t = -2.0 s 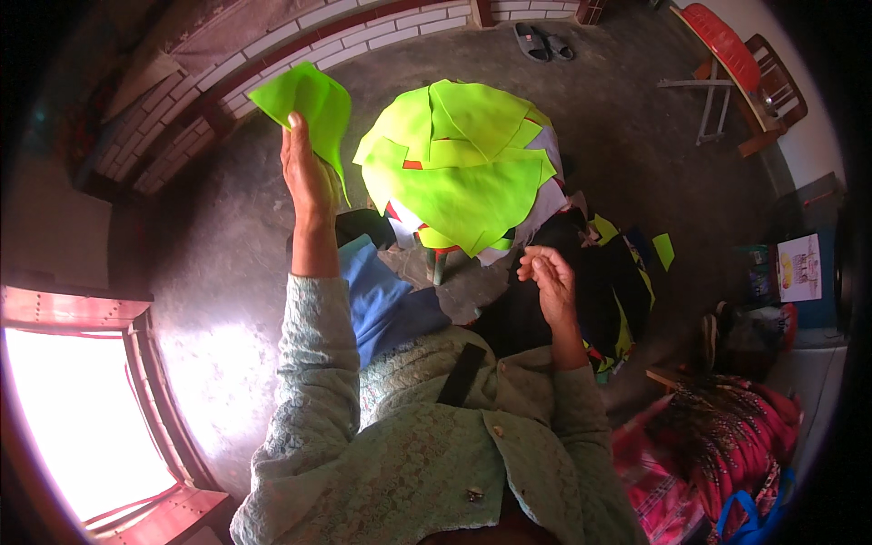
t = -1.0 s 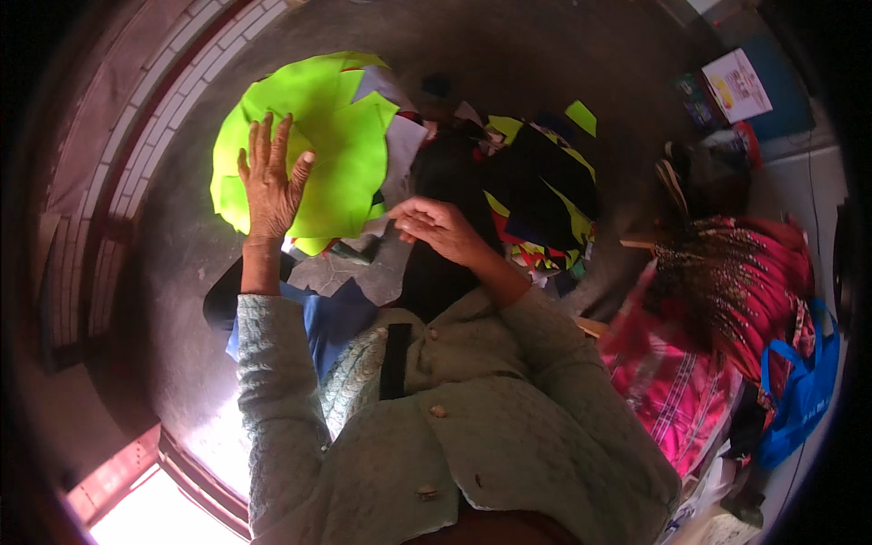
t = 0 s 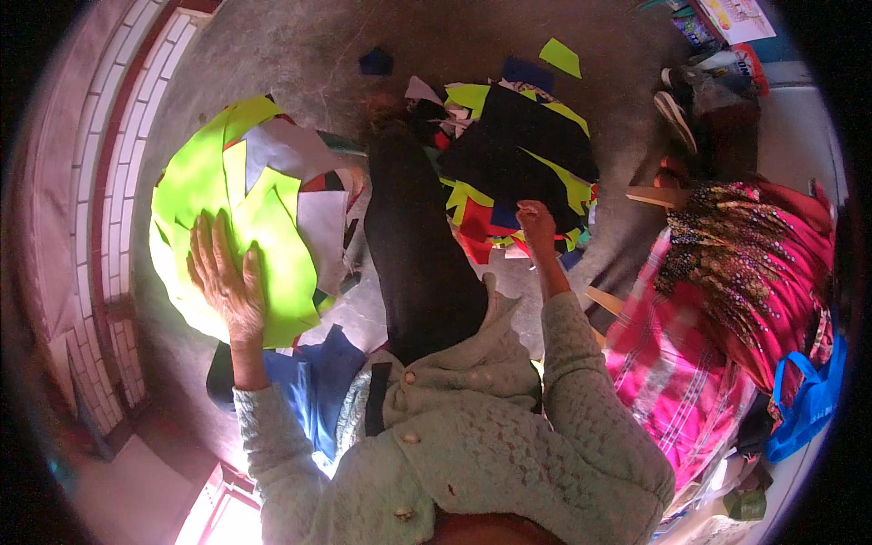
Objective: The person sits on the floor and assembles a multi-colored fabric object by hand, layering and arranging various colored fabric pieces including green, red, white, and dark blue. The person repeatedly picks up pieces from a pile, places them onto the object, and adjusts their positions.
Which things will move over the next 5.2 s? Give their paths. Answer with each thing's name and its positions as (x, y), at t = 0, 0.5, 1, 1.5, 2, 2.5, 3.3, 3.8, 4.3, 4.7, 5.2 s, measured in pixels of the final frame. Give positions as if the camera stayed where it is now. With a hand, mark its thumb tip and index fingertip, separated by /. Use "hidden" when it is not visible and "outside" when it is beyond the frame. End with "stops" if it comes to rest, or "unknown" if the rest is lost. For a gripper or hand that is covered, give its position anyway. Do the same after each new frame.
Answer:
wide navy fabric strip: (534, 134) (534, 134) (534, 134) (534, 134) (545, 130) (559, 165) (606, 185) (529, 295) (456, 268) (453, 257) (426, 221)
long neon green fabric strip: (565, 184) (565, 184) (565, 184) (565, 184) (565, 184) (570, 174) (584, 142) (449, 294) (418, 267) (425, 260) (442, 259)
right hand: (517, 212)/(521, 201) (468, 168)/(461, 149) (479, 173)/(475, 165) (496, 143)/(503, 141) (495, 133)/(515, 127) (581, 150)/(579, 147) (688, 174)/(671, 146) (558, 270)/(519, 213) (461, 233)/(436, 220) (471, 225)/(446, 223) (457, 227)/(459, 203)

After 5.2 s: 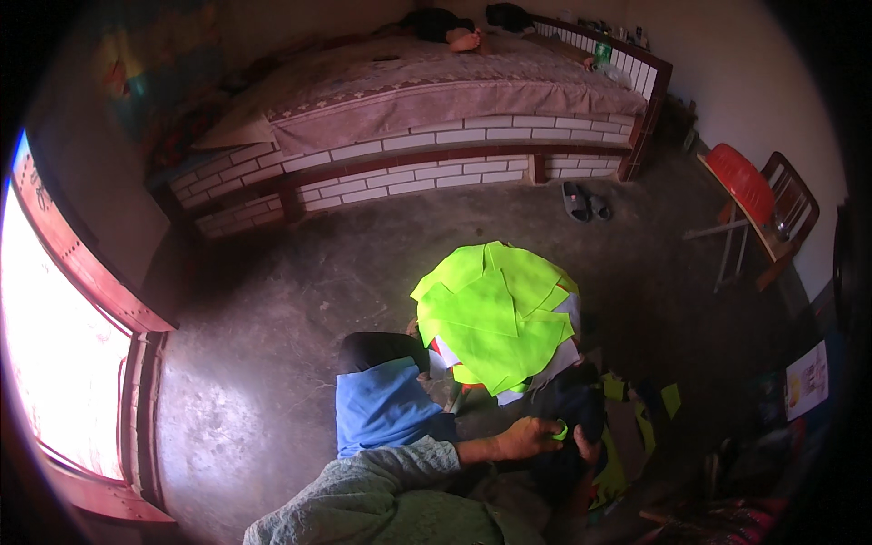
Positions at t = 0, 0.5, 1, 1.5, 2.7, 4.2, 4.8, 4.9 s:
wide navy fabric strip: (572, 409) (568, 405) (570, 400) (570, 398) (577, 351) (509, 264) (496, 263) (496, 265)
long neon green fabric strip: (560, 433) (558, 436) hidden hidden (521, 433) stops
left hand: (557, 446)/(553, 437) (554, 449)/(552, 436) (559, 437)/(558, 411) (562, 437)/(555, 409) (571, 302)/(575, 307) (456, 241)/(463, 236) (440, 260)/(442, 229) (437, 267)/(437, 235)
right hand: (575, 428)/(580, 421) (570, 432)/(572, 426) (557, 431)/(561, 426) (549, 438)/(558, 429) (541, 447)/(543, 433) (542, 443)/(546, 434) stops

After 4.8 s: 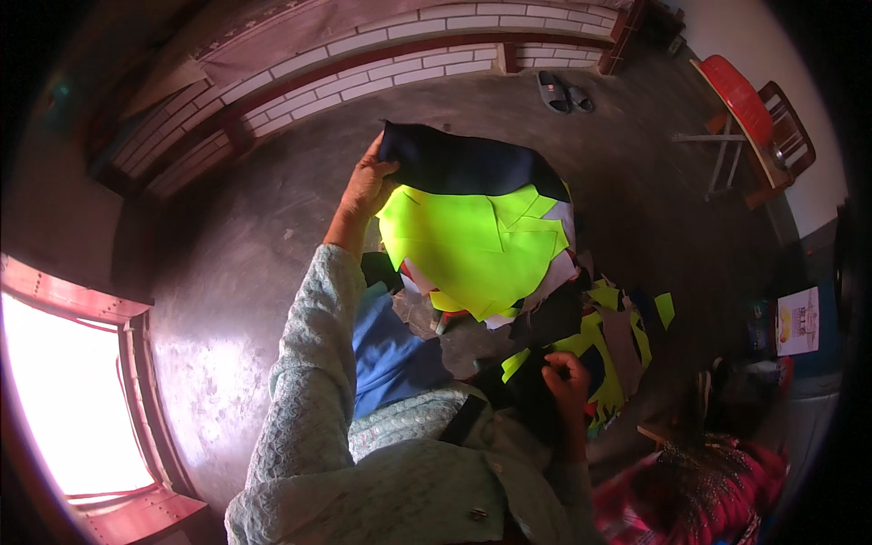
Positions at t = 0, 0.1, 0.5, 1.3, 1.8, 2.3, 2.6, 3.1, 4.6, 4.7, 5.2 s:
long navy fabric strip: (535, 395) (535, 394) (532, 394) (529, 394) (531, 395) (532, 396) (550, 391) (542, 384) (533, 415) (534, 407) (521, 376)
long neon green fabric strip: (515, 364) (514, 364) (512, 364) (510, 364) (511, 364) (511, 364) (525, 359) (529, 348) (537, 370) (553, 361) (594, 383)
left hand: (400, 165)/(399, 129) (398, 173)/(395, 136) (371, 175)/(366, 150) (523, 188)/(536, 165) (559, 204)/(555, 181) (565, 270)/(574, 254) (513, 329)/(520, 319) (525, 361)/(524, 338) (515, 399)/(509, 390) (510, 393)/(502, 383) (488, 348)/(487, 338)
right hand: (545, 371)/(549, 360) (545, 371)/(549, 359) (544, 371)/(547, 360) (540, 373)/(545, 362) (541, 371)/(545, 362) (549, 370)/(551, 361) (573, 366)/(580, 353) (562, 382)/(592, 340) (547, 372)/(550, 370) (578, 366)/(577, 358) (630, 382)/(621, 365)

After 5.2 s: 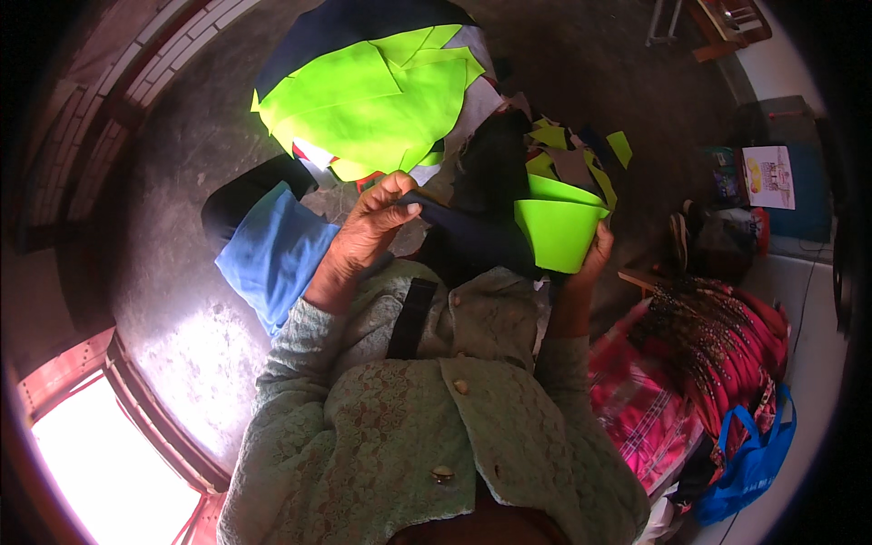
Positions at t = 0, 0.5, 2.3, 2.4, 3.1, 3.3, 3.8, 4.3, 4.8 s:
long navy fabric strip: (470, 234) (429, 263) (566, 138) (605, 109) (428, 57) (404, 68) (379, 87) (385, 91) (373, 91)
long neon green fabric strip: (560, 229) (580, 245) (526, 315) (526, 312) (519, 312) stops
left hand: (416, 210)/(412, 198) (413, 215)/(414, 214) (561, 92)/(572, 82) (602, 55)/(611, 44) (349, 71)/(348, 60) (324, 105)/(323, 94) (293, 149)/(290, 137) (289, 94)/(279, 98) (267, 99)/(257, 103)
right hand: (602, 223)/(586, 204) (627, 241)/(610, 221) (551, 302)/(533, 281) (547, 301)/(525, 275) (529, 296)/(511, 270) (533, 294)/(513, 267) (535, 288)/(516, 269) (542, 292)/(520, 276) (531, 287)/(510, 267)

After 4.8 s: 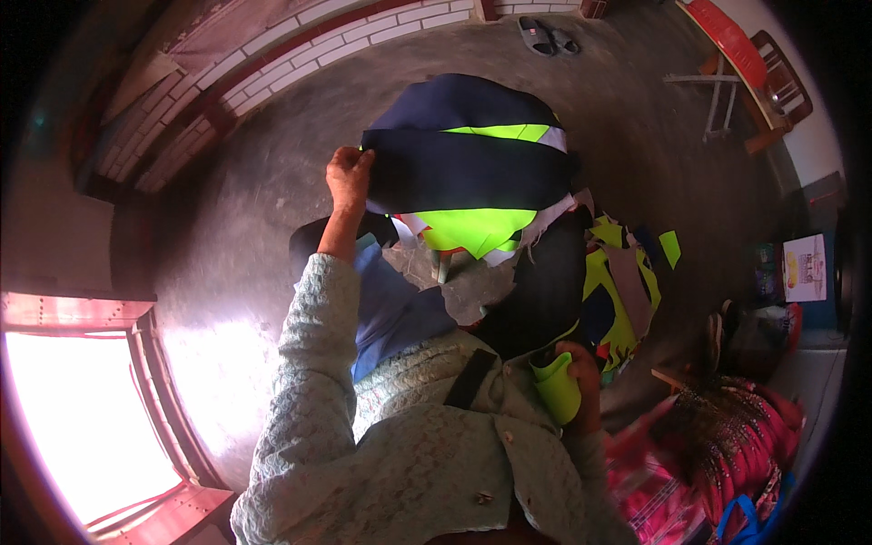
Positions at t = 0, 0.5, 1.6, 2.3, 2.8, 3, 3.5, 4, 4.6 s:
long navy fabric strip: (466, 172) (504, 178) (464, 154) (477, 160) stops
long neon green fabric strip: (556, 387) (553, 391) (552, 391) (555, 390) (561, 377) (574, 337) (567, 327) (551, 331) (546, 332)
folded navy fabric piece: hidden hidden hidden hidden hidden hidden (559, 284) (557, 371) (561, 363)
left hand: (371, 153)/(361, 154) (521, 147)/(517, 135) (549, 134)/(550, 123) unknown
right hand: (570, 371)/(555, 350) (564, 376)/(551, 356) (562, 376)/(548, 354) (564, 370)/(551, 350) (573, 355)/(558, 335) (594, 308)/(578, 301) (589, 294)/(573, 292) (578, 300)/(562, 289) (569, 312)/(557, 291)

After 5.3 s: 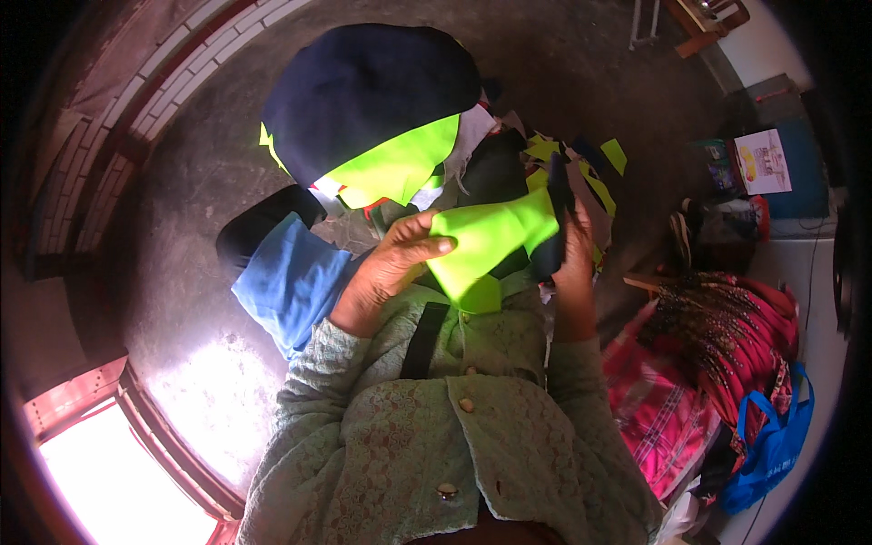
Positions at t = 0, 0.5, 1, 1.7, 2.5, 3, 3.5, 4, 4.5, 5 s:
long neon green fabric strip: (488, 240) (445, 231) (484, 108) (370, 117) (369, 132) (376, 130) stops
folded navy fabric piece: (553, 225) (563, 222) (524, 279) (510, 284) (522, 279) (525, 276) (528, 265) (498, 261) (456, 241) (448, 235)
left hand: (450, 247)/(463, 227) (403, 225)/(406, 192) (507, 65)/(519, 48) (308, 132)/(321, 116) (299, 179)/(297, 159) (303, 196)/(299, 179) (275, 177)/(266, 164) (457, 247)/(461, 238) (439, 238)/(445, 224) (409, 217)/(427, 206)
right hand: (559, 206)/(555, 187) (585, 216)/(577, 200) (522, 273)/(513, 250) (507, 273)/(500, 250) (516, 262)/(514, 239) (523, 258)/(517, 241) (533, 232)/(511, 255) (499, 247)/(502, 236) (471, 246)/(480, 225) (478, 236)/(488, 225)

